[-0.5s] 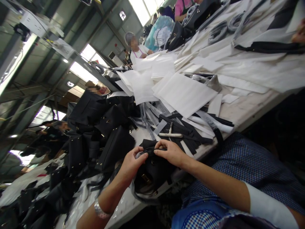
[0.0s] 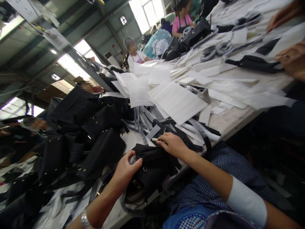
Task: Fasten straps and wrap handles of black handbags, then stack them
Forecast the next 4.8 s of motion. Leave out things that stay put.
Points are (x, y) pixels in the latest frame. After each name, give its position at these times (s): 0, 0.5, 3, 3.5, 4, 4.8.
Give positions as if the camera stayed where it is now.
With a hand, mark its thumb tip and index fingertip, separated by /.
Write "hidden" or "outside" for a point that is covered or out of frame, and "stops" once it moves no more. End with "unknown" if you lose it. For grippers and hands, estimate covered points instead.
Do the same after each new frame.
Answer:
black handbag with gold buckles and plastic-wrapped strap: (149, 170) (147, 173) hidden hidden (110, 215) (123, 197)
small white hand tool: (161, 141) (163, 134) hidden hidden hidden hidden
right hand: (158, 143)/(158, 144) (156, 137)/(156, 133) unknown

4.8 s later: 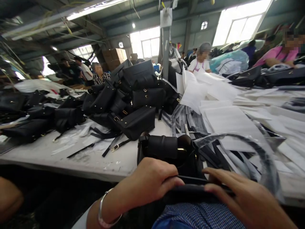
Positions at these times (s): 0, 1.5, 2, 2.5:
black handbag with gold buckles and plastic-wrapped strap: (169, 164) (165, 153) (170, 157) (176, 162)
left hand: (182, 182)/(172, 184) (157, 140)/(159, 140) unknown
right hand: (210, 186)/(205, 172) (180, 161)/(174, 159) unknown

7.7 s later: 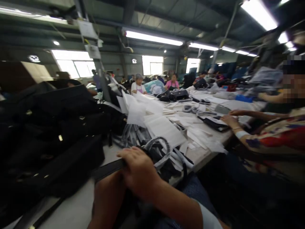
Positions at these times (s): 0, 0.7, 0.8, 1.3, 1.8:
black handbag with gold buckles and plastic-wrapped strap: (131, 200) (122, 198) (124, 195) (128, 197) (126, 196)
right hand: (117, 169)/(113, 157) (144, 158)/(140, 155) (141, 162)/(137, 159) (151, 152)/(149, 154) (152, 150)/(152, 151)

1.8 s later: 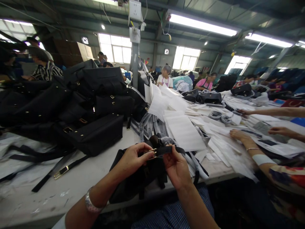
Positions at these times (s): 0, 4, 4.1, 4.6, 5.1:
black handbag with gold buckles and plastic-wrapped strap: (139, 175) (134, 178) stops
left hand: (155, 153)/(154, 153) (125, 159)/(123, 149) (115, 159)/(112, 153) (111, 156)/(114, 143) (129, 151)/(136, 149)
right hand: (171, 145)/(171, 145) (132, 165)/(133, 154) (135, 161)/(135, 151) (127, 153)/(124, 146) (149, 146)/(138, 153)

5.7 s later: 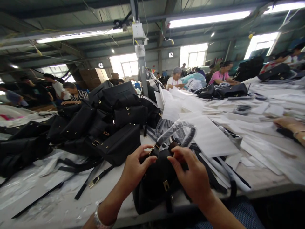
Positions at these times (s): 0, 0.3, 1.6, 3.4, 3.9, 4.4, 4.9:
black handbag with gold buckles and plastic-wrapped strap: (156, 184) (158, 187) (159, 185) (170, 171) (158, 186) (157, 189) (159, 190)
left hand: (156, 156)/(155, 147) (158, 161)/(157, 151) (164, 159)/(164, 153) (152, 154)/(153, 156) (157, 154)/(154, 149) (156, 153)/(153, 142) (155, 149)/(155, 141)
right hand: (171, 155)/(170, 149) (163, 157)/(164, 160) (167, 163)/(168, 157) (187, 123)/(175, 125) (170, 129)/(165, 126) (162, 141)/(157, 138) (144, 171)/(141, 169)

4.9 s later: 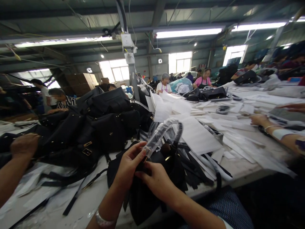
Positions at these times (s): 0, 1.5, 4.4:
black handbag with gold buckles and plastic-wrapped strap: (152, 190) (142, 190) (149, 181)
left hand: (147, 150)/(147, 143) (122, 175)/(120, 172) (138, 177)/(134, 172)
right hand: (137, 174)/(134, 171) (136, 176)/(135, 173) (142, 177)/(140, 167)

